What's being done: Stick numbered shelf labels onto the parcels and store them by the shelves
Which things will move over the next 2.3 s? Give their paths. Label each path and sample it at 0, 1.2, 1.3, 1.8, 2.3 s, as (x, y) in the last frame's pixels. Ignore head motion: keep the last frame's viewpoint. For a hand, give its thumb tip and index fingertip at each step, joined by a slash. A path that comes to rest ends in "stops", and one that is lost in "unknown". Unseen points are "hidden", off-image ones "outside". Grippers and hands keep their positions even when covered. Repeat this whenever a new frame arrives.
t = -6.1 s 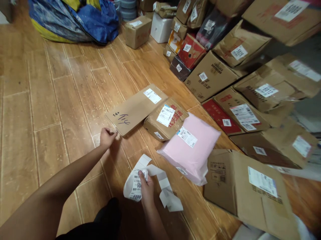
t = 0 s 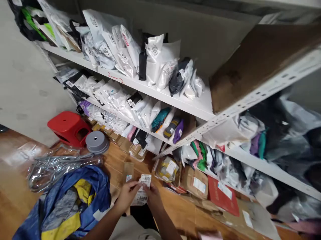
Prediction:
strip of numbered labels: (141, 193) (120, 147) (128, 142) (125, 140) (118, 142)
label 6006: (145, 179) (127, 135) (126, 134) (129, 135) hidden
left hand: (141, 183)/(142, 187) (130, 134)/(131, 135) (127, 133)/(127, 133) (128, 133)/(129, 133) (132, 133)/(132, 132)
right hand: (143, 184)/(142, 182) (129, 141)/(130, 142) (129, 139)/(129, 141) (128, 134)/(127, 136) (128, 139)/(129, 140)

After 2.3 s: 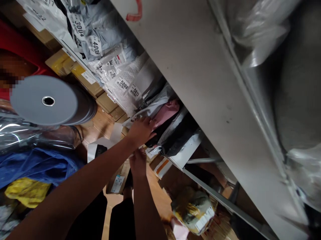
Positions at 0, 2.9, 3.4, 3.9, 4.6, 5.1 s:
strip of numbered labels: (103, 145) hidden hidden (141, 163) (158, 168) (155, 156)
left hand: (150, 126)/(150, 120) (162, 138)/(162, 140) (161, 136)/(163, 136) (161, 135)/(164, 134) (156, 151)/(160, 148) (159, 150)/(158, 146)

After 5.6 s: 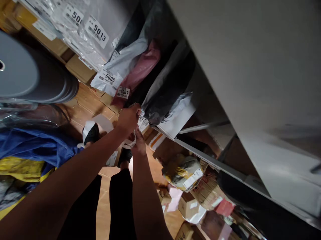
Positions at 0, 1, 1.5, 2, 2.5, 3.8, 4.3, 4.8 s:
strip of numbered labels: (131, 141) (150, 120) (142, 122) (136, 142) (160, 147) (153, 141) (138, 157) (132, 165)
label 6009: (142, 122) hidden hidden (138, 114) stops
label 6011: hidden (150, 116) (149, 113) (143, 129) (162, 140) (153, 128) (176, 119) (172, 112)
label 6005: hidden (148, 124) (143, 121) (139, 137) (157, 146) (152, 139) (143, 149) (135, 158)
left hand: (138, 112)/(139, 115) (158, 108)/(158, 106) (157, 104)/(155, 104) (157, 105)/(162, 101) (168, 144)/(170, 134) (157, 132)/(151, 131) (143, 150)/(134, 149) (135, 159)/(128, 159)
right hand: (136, 123)/(131, 123) (160, 112)/(156, 115) (154, 115)/(151, 116) (145, 136)/(139, 137) (163, 145)/(160, 142) (163, 132)/(160, 132) (182, 123)/(179, 123) (174, 114)/(180, 117)

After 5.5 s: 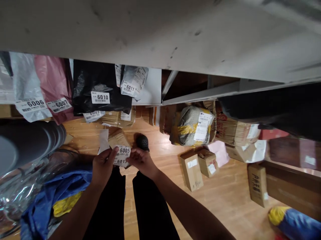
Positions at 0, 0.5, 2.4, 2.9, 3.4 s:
strip of numbered labels: (122, 157) outside (111, 163) (115, 174) (112, 176)
label 6005: (123, 151) (108, 234) hidden (127, 162) (123, 153)
small cardboard box with red print: (118, 139) (118, 139) (118, 135) (110, 142) (108, 145)
left hand: (117, 150)/(116, 159) outside (129, 147)/(112, 144) (111, 155)/(105, 149) (101, 162)/(109, 158)
right hand: (126, 159)/(128, 155) outside/(119, 228) unknown

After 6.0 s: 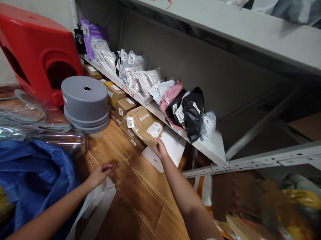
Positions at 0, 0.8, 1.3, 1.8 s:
strip of numbered labels: (98, 200) (103, 189) hidden hidden
flat taped brown parcel: (144, 125) (132, 112) (132, 112) hidden
white foam box: (167, 148) (164, 148) (272, 33) hidden
left hand: (113, 171)/(113, 169) (116, 163)/(115, 164) unknown
right hand: (154, 138)/(154, 137) (164, 160)/(181, 156) unknown

